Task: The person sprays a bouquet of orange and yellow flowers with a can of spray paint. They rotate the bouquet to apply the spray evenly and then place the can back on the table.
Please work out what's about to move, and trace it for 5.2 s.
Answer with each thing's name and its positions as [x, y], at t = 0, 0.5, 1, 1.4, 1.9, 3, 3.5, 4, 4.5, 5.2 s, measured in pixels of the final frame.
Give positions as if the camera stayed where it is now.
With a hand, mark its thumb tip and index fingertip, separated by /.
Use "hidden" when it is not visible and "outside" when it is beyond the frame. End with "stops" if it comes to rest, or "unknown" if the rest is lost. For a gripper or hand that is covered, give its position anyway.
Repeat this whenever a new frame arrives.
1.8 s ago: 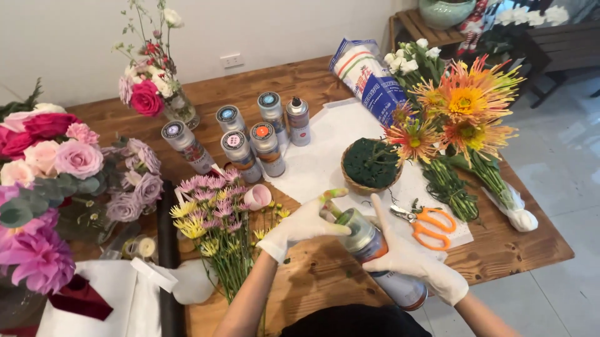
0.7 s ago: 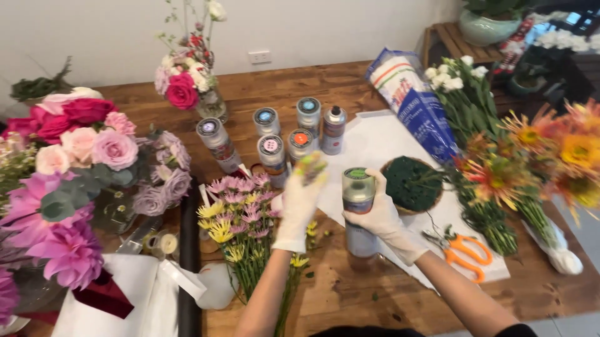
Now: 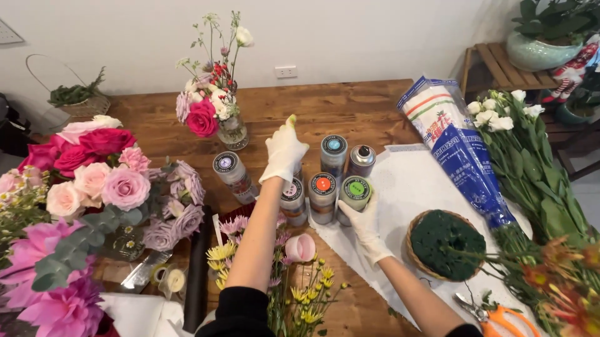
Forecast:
spray can with blue-labelled cap: [287, 156] [284, 153] [372, 278] outside [400, 321] [297, 159] stops
light blue floral spray can: [333, 157] [333, 157] [333, 157] [333, 157] [333, 157] [333, 157] [335, 146] [419, 294] outside outside
clear cap with light blue label: [334, 147] [334, 147] [334, 147] [334, 147] [334, 147] [334, 147] [338, 129] [411, 277] [381, 313] outside
left hand: [305, 146]/[292, 118] [290, 156]/[273, 125] [394, 291]/[383, 199] outside/[413, 266] [419, 308]/[395, 251] [311, 157]/[295, 115] [348, 138]/[340, 121] [445, 302]/[426, 257] [367, 271]/[360, 254] outside
right hand: [333, 201]/[365, 179] [334, 210]/[378, 175] [343, 309]/[386, 224] outside/[419, 286] [370, 329]/[410, 258] [394, 261]/[398, 236] [406, 267]/[408, 242] [388, 316]/[425, 234] outside/[497, 310] outside

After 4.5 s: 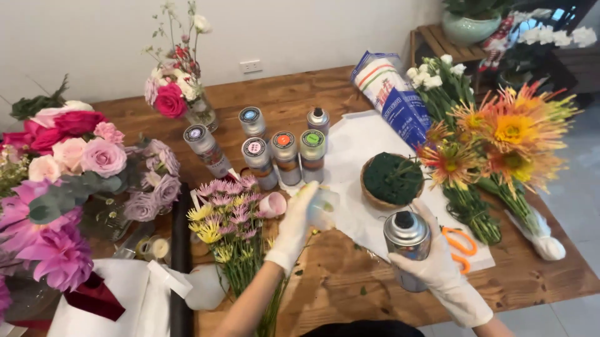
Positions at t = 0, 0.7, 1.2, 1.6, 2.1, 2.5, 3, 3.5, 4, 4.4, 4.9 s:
light blue floral spray can: [409, 253] [453, 264] [479, 255] outside [539, 224] [568, 233] outside outside outside outside outside
clear cap with light blue label: [323, 208] [347, 242] stops
orange and yellow flower bouquet: [502, 136] [502, 136] [502, 136] [502, 136] [502, 136] [502, 136] [500, 138] [492, 148] [486, 121] [495, 121] [496, 116]
left hand: [314, 186]/[313, 183] [435, 270]/[433, 240] [457, 290]/[454, 234] [362, 205]/[362, 193] [319, 170]/[322, 162] [381, 134]/[384, 122] [479, 150]/[481, 118] [486, 158]/[500, 146] [491, 136]/[498, 101] [502, 134]/[503, 95] [503, 132]/[504, 94]
right hand: [391, 254]/[417, 202] [493, 247]/[505, 222] [521, 230]/[530, 225] [563, 240]/[530, 233] [581, 194]/[575, 197] [573, 224]/[553, 202] outside outside outside [596, 224]/outside [577, 202]/outside

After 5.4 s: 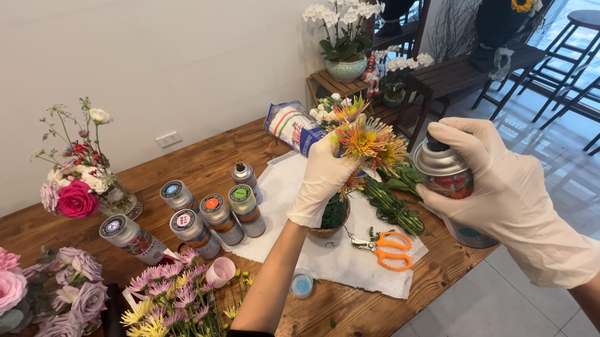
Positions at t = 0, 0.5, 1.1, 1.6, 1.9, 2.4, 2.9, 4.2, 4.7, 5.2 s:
light blue floral spray can: [454, 191] [478, 187] [500, 184] [488, 176] [470, 163] [463, 140] [461, 94] [438, 103] [458, 119] [479, 185]
orange and yellow flower bouquet: [366, 140] [348, 155] [368, 159] [362, 148] [361, 151] [359, 152] [353, 160] [352, 150] [362, 157] [362, 157]
left hand: [371, 150]/[363, 122] [330, 165]/[347, 145] [363, 153]/[376, 136] [364, 131]/[365, 136] [352, 138]/[342, 137] [354, 140]/[359, 135] [361, 141]/[361, 145] [358, 138]/[358, 138] [333, 148]/[332, 114] [391, 200]/[378, 190]
right hand: [429, 188]/[435, 128] [444, 182]/[477, 117] [469, 181]/[499, 113] [453, 176]/[483, 109] [438, 163]/[458, 99] [436, 144]/[446, 73] [437, 114]/[425, 58] [416, 120]/[402, 72] [438, 130]/[429, 75] [457, 184]/[465, 127]

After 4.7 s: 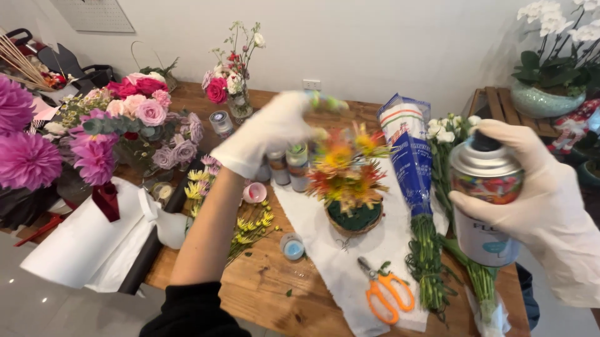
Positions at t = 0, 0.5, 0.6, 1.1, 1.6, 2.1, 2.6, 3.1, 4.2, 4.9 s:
light blue floral spray can: [487, 201] [443, 286] [424, 292] [414, 304] [435, 301] [437, 295] [441, 294] [426, 302] [403, 314] [407, 313]
orange and yellow flower bouquet: [347, 168] [347, 168] [348, 167] [353, 162] [358, 160] [359, 159] [359, 160] [343, 170] [372, 162] [372, 162]
left hand: [317, 139]/[347, 111] [340, 221]/[344, 207] [348, 211]/[347, 201] [367, 188]/[364, 190] [362, 186]/[364, 181] [363, 185]/[365, 176] [365, 186]/[366, 178] [349, 206]/[349, 204] [358, 180]/[358, 162] [357, 179]/[357, 161]
right hand: [456, 198]/[484, 127] [423, 265]/[482, 214] [403, 273]/[462, 221] [391, 285]/[441, 232] [407, 283]/[421, 221] [413, 276]/[430, 215] [413, 273]/[436, 217] [403, 286]/[435, 229] [384, 299]/[392, 226] [392, 292]/[400, 220]

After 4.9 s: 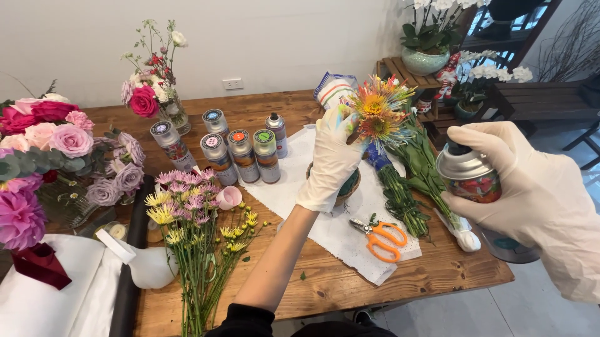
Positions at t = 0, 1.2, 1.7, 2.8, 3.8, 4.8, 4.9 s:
light blue floral spray can: [483, 201] [384, 227] [397, 205] [403, 214] [416, 223] [441, 216] [446, 210]
orange and yellow flower bouquet: [378, 112] [368, 116] [369, 116] [369, 118] [364, 122] [356, 124] [356, 124]
left hand: [367, 133]/[363, 116] [341, 148]/[337, 130] [335, 151]/[341, 137] [327, 155]/[329, 137] [351, 166]/[344, 154] [341, 180]/[334, 168] [349, 184]/[347, 173]
right hand: [455, 197]/[454, 132] [363, 224]/[363, 172] [374, 203]/[373, 153] [382, 212]/[388, 160] [393, 221]/[395, 171] [417, 212]/[430, 159] [421, 206]/[434, 154]

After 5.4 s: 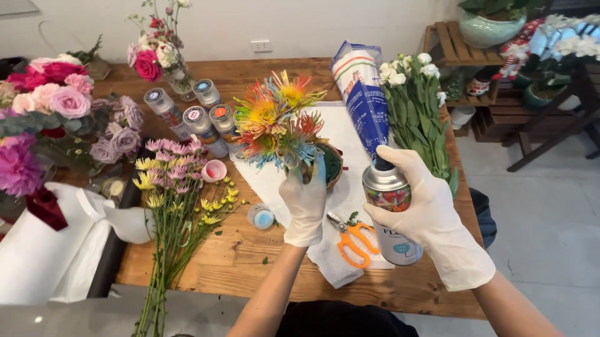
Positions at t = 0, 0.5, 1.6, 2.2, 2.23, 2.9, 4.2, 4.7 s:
light blue floral spray can: [392, 212] [409, 190] [406, 167] [376, 127] [374, 125] [361, 114] [328, 227] [249, 232]
orange and yellow flower bouquet: [278, 122] [284, 114] [262, 125] [255, 148] [253, 146] [251, 152] [322, 127] [333, 125]
left hand: [316, 158]/[312, 167] [318, 152]/[316, 164] [248, 159]/[241, 150] [253, 146]/[250, 137] [254, 147]/[250, 138] [250, 166]/[249, 157] [263, 145]/[270, 127] [283, 139]/[286, 128]
right hand: [365, 207]/[379, 149] [379, 191]/[381, 139] [380, 166]/[388, 109] [352, 135]/[350, 82] [351, 133]/[348, 81] [337, 117]/[333, 71] [314, 220]/[338, 176] [241, 222]/[255, 179]

